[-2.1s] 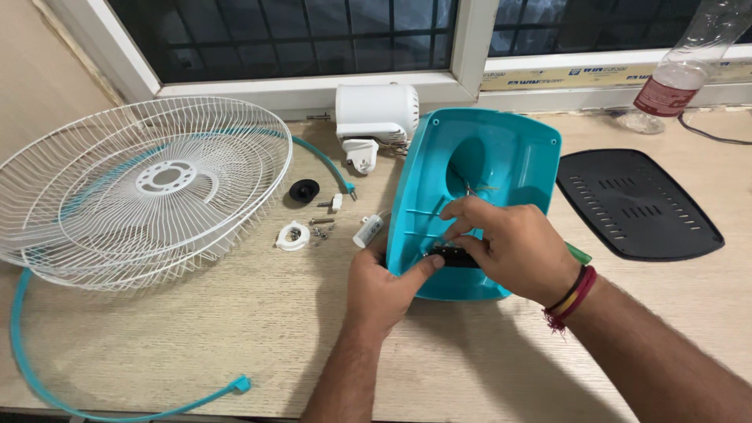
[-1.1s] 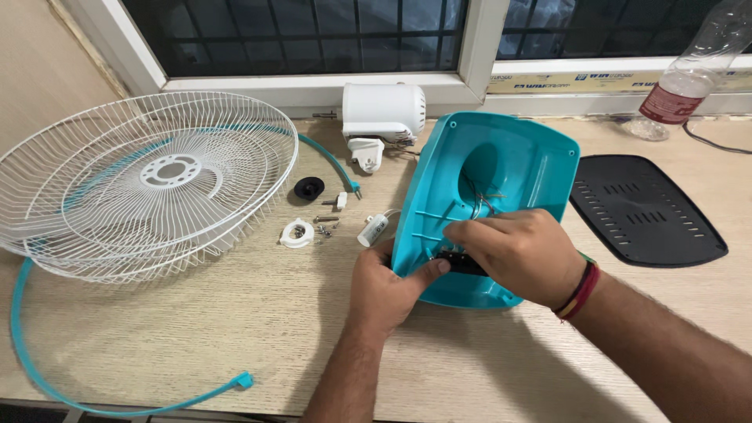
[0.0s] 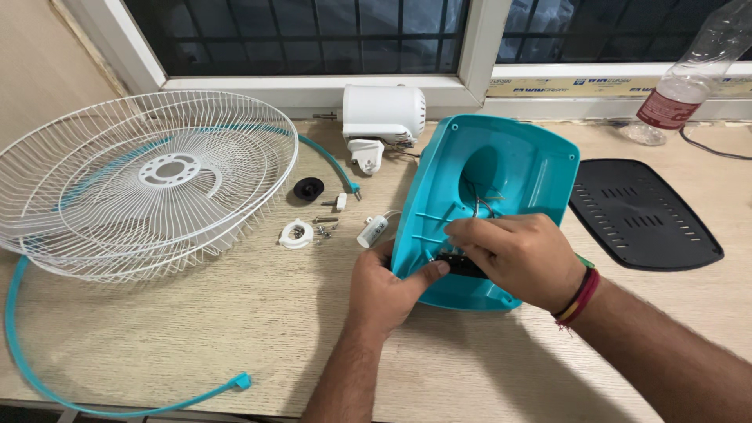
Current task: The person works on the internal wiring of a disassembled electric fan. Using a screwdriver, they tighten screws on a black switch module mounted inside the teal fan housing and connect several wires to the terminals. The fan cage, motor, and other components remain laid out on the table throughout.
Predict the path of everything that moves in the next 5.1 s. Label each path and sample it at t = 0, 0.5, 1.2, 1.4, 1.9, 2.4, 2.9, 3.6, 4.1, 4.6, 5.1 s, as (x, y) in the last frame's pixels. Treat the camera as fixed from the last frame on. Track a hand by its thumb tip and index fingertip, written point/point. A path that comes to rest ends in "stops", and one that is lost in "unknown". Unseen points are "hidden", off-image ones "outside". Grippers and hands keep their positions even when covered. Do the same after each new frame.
right hand: (458, 242)/(454, 234) (459, 245)/(452, 235) (461, 244)/(456, 241) (459, 248)/(452, 245) (459, 251)/(445, 234) (461, 251)/(454, 222) (460, 252)/(443, 224) (455, 245)/(456, 240) (461, 248)/(458, 245) (460, 253)/(448, 237) (462, 246)/(449, 234)

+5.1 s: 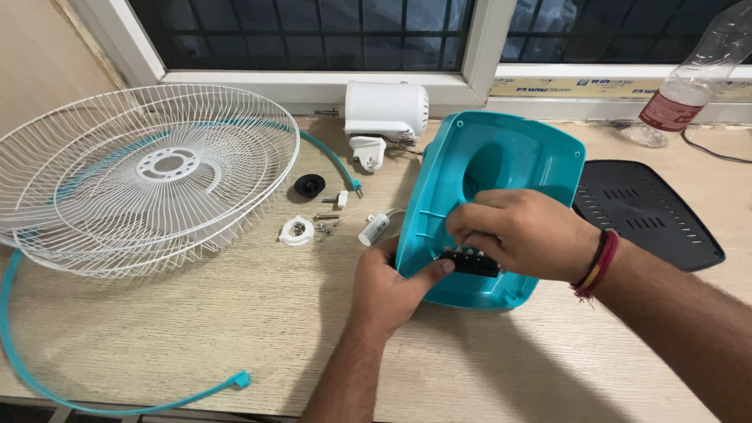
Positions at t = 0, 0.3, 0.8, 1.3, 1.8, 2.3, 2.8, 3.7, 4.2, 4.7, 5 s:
teal fan base housing: (489, 209) (490, 209) (488, 209) (471, 211) (473, 211) (479, 210) (483, 212) (488, 211) stops
bundle of thin wires: (477, 198) (476, 202) (475, 209) (462, 213) (465, 206) (474, 202) stops
left hand: (450, 265)/(439, 246) (450, 267)/(439, 248) (439, 254)/(396, 217) (439, 256)/(440, 244) (421, 252)/(419, 242) (452, 262)/(404, 202) (456, 269)/(414, 205) stops
right hand: (466, 245)/(454, 233) (468, 248)/(459, 245) (469, 249)/(482, 232) (459, 256)/(479, 234) (455, 252)/(458, 241) (467, 250)/(452, 227) (470, 241)/(453, 229) (466, 247)/(458, 232) stops

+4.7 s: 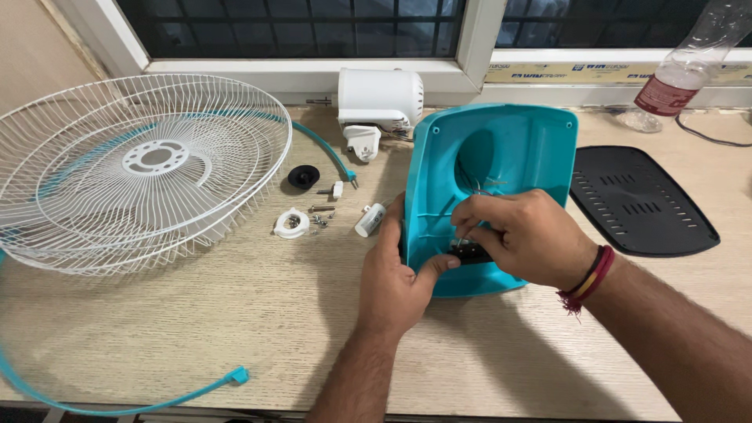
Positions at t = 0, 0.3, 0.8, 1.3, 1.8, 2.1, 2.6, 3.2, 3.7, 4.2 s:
bundle of thin wires: (477, 188) (477, 188) (475, 194) (484, 199) (476, 201) (465, 192) (461, 190) (462, 187) (487, 198) (486, 202)
left hand: (458, 258)/(408, 192) (459, 258)/(409, 190) (456, 258)/(411, 191) (453, 256)/(393, 188) (456, 261)/(408, 193) (460, 262)/(409, 193) (459, 263)/(410, 194) (461, 262)/(415, 194) (452, 253)/(409, 191) (445, 243)/(421, 190)
right hand: (469, 231)/(458, 222) (471, 231)/(458, 225) (470, 235)/(456, 235) (494, 233)/(483, 228) (476, 251)/(471, 243) (477, 249)/(480, 217) (469, 249)/(471, 217) (461, 248)/(472, 221) (516, 227)/(514, 218) (514, 225)/(519, 198)

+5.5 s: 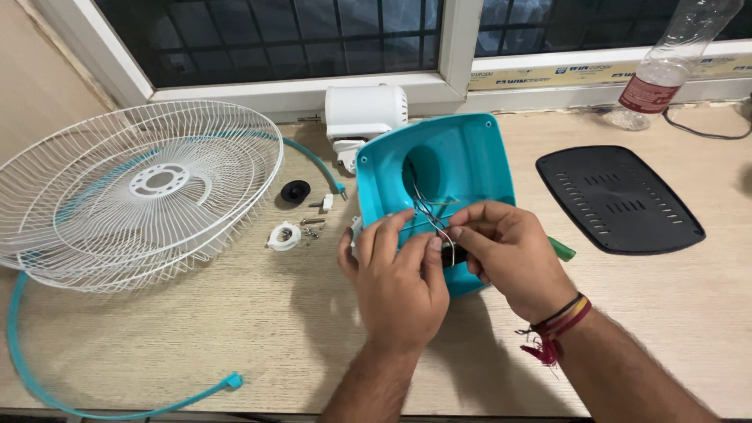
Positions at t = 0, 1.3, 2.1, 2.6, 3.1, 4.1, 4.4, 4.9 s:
teal fan base housing: (438, 204) (436, 211) (441, 208) (451, 208) stops
bundle of thin wires: (434, 216) (433, 220) (433, 214) (445, 212) stops
left hand: (437, 241)/(431, 241) (423, 258)/(424, 239) (433, 248)/(434, 242) (427, 262)/(364, 222) (438, 268)/(418, 232) (440, 268)/(422, 239) stops
right hand: (454, 231)/(450, 229) (452, 238)/(452, 232) (454, 248)/(444, 234) (463, 242)/(458, 235) (463, 249)/(453, 247) (460, 262)/(456, 222) (460, 261)/(456, 225) (459, 260)/(459, 229)

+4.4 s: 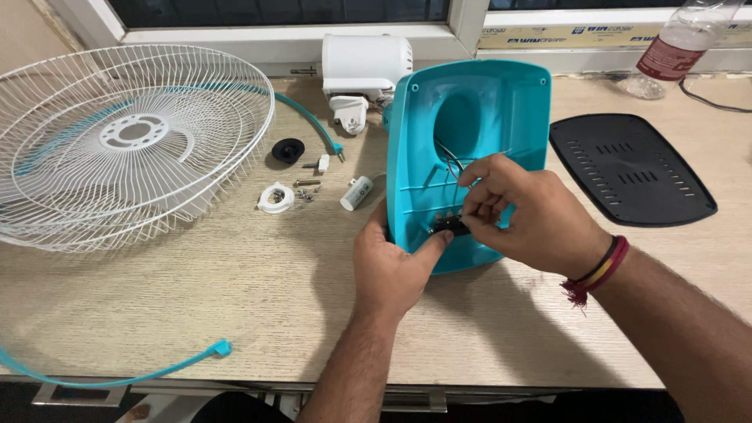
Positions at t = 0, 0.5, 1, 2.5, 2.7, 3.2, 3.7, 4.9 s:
right hand: (468, 225)/(466, 185) (468, 223)/(470, 190) (467, 223)/(469, 192) (467, 220)/(466, 187) (468, 220)/(461, 185) (463, 217)/(452, 208) (475, 215)/(465, 211) (470, 217)/(469, 182)

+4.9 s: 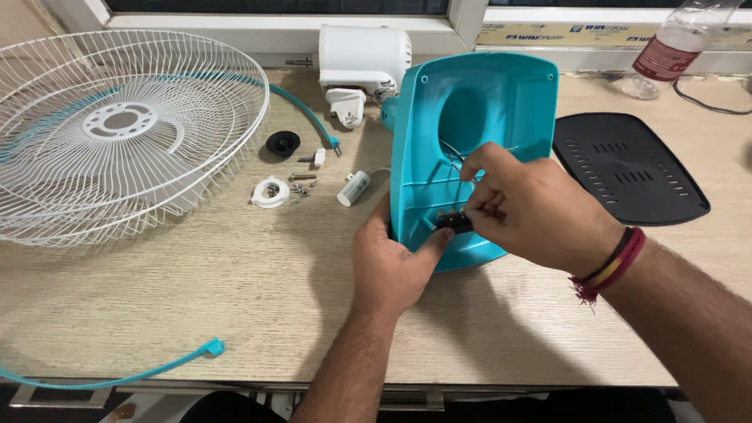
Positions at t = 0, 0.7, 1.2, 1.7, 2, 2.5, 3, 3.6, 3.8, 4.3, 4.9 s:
teal fan base housing: (470, 160) (473, 155) (462, 179) (462, 165) stops
bundle of thin wires: (456, 161) (467, 160) (444, 199) (461, 174) (458, 175) (455, 176) (455, 175) (447, 195) stops
left hand: (447, 231)/(432, 191) (424, 228)/(406, 174) (417, 161)/(400, 139) (428, 211)/(415, 189) (429, 212)/(414, 189) (430, 214)/(415, 193) (429, 215)/(417, 195) (428, 213)/(415, 196) (428, 214)/(416, 196) (428, 213)/(416, 194) (426, 213)/(414, 189)
right hand: (473, 214)/(473, 178) (478, 213)/(482, 184) (452, 213)/(453, 190) (445, 202)/(442, 194) (447, 202)/(447, 200) (445, 200)/(443, 194) (445, 203)/(441, 188) (438, 203)/(433, 193) (437, 206)/(439, 198) (439, 205)/(437, 200) (460, 197)/(450, 183)

